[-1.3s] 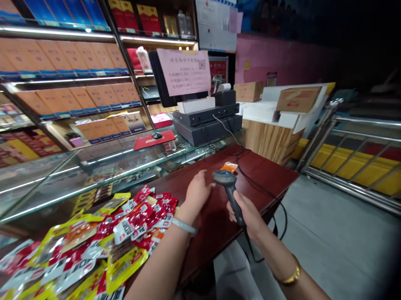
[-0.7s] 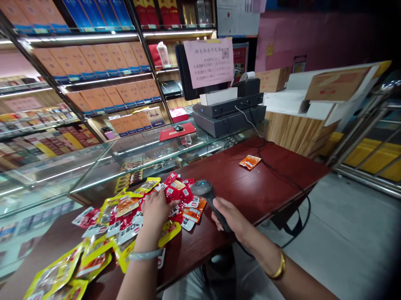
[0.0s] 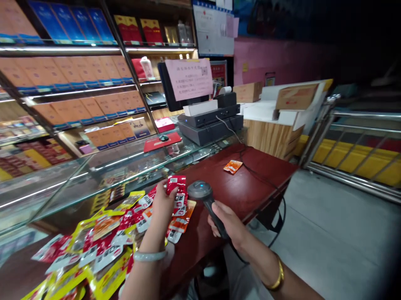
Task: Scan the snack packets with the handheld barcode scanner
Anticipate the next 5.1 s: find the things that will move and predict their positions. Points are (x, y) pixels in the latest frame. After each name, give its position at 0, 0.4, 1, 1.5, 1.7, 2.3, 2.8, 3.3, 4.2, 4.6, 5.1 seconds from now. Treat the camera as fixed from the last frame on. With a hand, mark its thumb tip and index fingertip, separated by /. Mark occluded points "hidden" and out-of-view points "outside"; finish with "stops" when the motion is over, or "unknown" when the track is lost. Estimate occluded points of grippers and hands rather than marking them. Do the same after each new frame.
handheld barcode scanner: (203, 195) (229, 183) (227, 184) (202, 202) (201, 202) (202, 203) (203, 206) (204, 204) (217, 195) (200, 201) (200, 200)
red and white snack packet: (177, 189) (211, 178) (229, 181) stops
red and white snack packet: hidden hidden hidden hidden hidden (176, 199) (182, 200) (185, 198) (219, 178) stops
left hand: (177, 187)/(170, 180) (211, 182)/(209, 175) (205, 191)/(198, 180) (173, 204)/(160, 197) (172, 209)/(159, 201) (169, 203)/(166, 201) (178, 193)/(177, 195) (183, 195)/(182, 191) (193, 189)/(191, 182) (182, 201)/(171, 198) (187, 200)/(173, 198)
right hand: (213, 202)/(211, 211) (238, 192)/(234, 202) (234, 190)/(233, 200) (210, 208)/(206, 213) (209, 209)/(206, 214) (212, 210)/(208, 215) (214, 217)/(206, 215) (214, 217)/(208, 220) (226, 203)/(223, 212) (209, 208)/(204, 212) (208, 210)/(203, 212)

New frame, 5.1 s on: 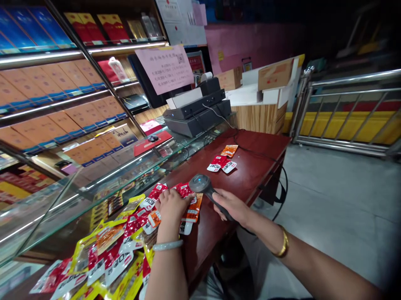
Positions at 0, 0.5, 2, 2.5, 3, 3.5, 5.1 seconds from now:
handheld barcode scanner: (203, 187) (203, 188) (209, 182) (211, 179) (210, 181) (209, 182) (203, 179)
red and white snack packet: (185, 192) (182, 192) (191, 179) (198, 174) hidden hidden (214, 176)
orange snack packet: (193, 208) (193, 208) (193, 208) (193, 208) (195, 209) (193, 201) (202, 167)
left hand: (189, 192)/(175, 194) (188, 194)/(176, 195) (186, 180)/(187, 184) (198, 185)/(194, 173) (193, 202)/(188, 200) (200, 199)/(188, 196) (196, 190)/(191, 176)
right hand: (213, 193)/(208, 198) (212, 193)/(209, 198) (218, 191)/(211, 191) (219, 188)/(217, 194) (218, 190)/(213, 195) (217, 190)/(215, 196) (213, 186)/(214, 192)

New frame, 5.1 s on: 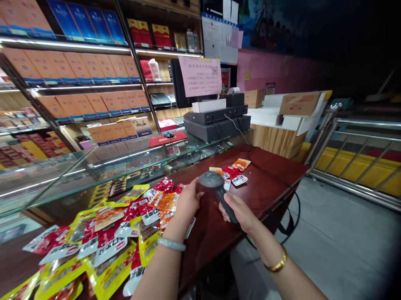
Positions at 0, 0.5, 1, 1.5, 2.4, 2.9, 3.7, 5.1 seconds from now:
red and white snack packet: (180, 189) (192, 191) (185, 186) (194, 189) (214, 198) stops
orange snack packet: hidden (197, 209) (197, 209) (197, 209) (198, 203) (192, 187) (204, 190) (204, 190)
red and white snack packet: hidden hidden hidden hidden hidden hidden (163, 187) (192, 179)
left hand: (201, 193)/(200, 179) (189, 194)/(183, 182) (178, 180)/(178, 183) (183, 181)/(184, 183) (195, 207)/(188, 197) (189, 190)/(185, 185) (181, 197)/(168, 192) (192, 184)/(187, 183)

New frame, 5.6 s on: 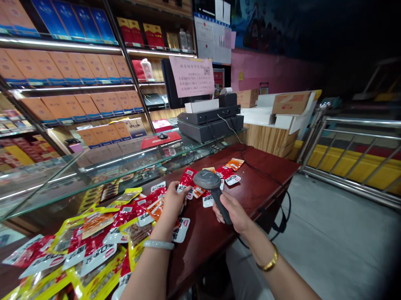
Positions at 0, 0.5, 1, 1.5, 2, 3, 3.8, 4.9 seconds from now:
red and white snack packet: (186, 181) (219, 166) stops
red and white snack packet: hidden (183, 193) (185, 185) (184, 184) (203, 166) stops
orange snack packet: (147, 215) (147, 215) (147, 215) (147, 215) (159, 201) (174, 182) (177, 183) hidden
orange snack packet: hidden hidden hidden hidden (175, 224) (175, 224) (175, 224) (182, 210)
left hand: (191, 186)/(186, 184) (187, 200)/(174, 198) (182, 187)/(177, 183) (179, 184)/(177, 182) (173, 201)/(166, 194) (169, 182)/(168, 181) (171, 182)/(170, 182) (181, 219)/(178, 204)

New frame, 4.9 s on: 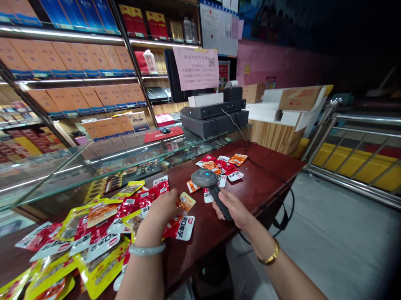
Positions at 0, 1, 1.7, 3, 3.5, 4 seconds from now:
handheld barcode scanner: (207, 182) (205, 187) (204, 187) (194, 178) (194, 175) (217, 176)
orange snack packet: (184, 204) (179, 179) (214, 175) (214, 175) (214, 175) hidden
red and white snack packet: (160, 185) (160, 185) (171, 182) hidden hidden hidden
red and white snack packet: hidden hidden hidden hidden (174, 180) (204, 180)
left hand: (183, 213)/(180, 198) (185, 180)/(182, 177) (176, 195)/(171, 186) unknown
right hand: (219, 192)/(215, 200) (218, 197)/(213, 204) (218, 196)/(213, 203) (201, 179)/(200, 191) (204, 181)/(203, 192) (226, 183)/(225, 195)

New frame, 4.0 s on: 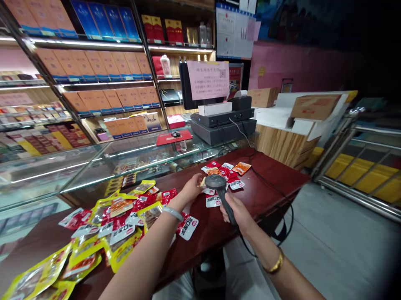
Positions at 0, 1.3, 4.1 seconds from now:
handheld barcode scanner: (218, 186) (213, 197) (231, 189)
red and white snack packet: (185, 227) (185, 227) (211, 181)
left hand: (204, 187)/(201, 176) (189, 203)/(181, 200) (208, 176)/(208, 175)
right hand: (225, 193)/(224, 203) (224, 206)/(217, 209) (237, 199)/(235, 208)

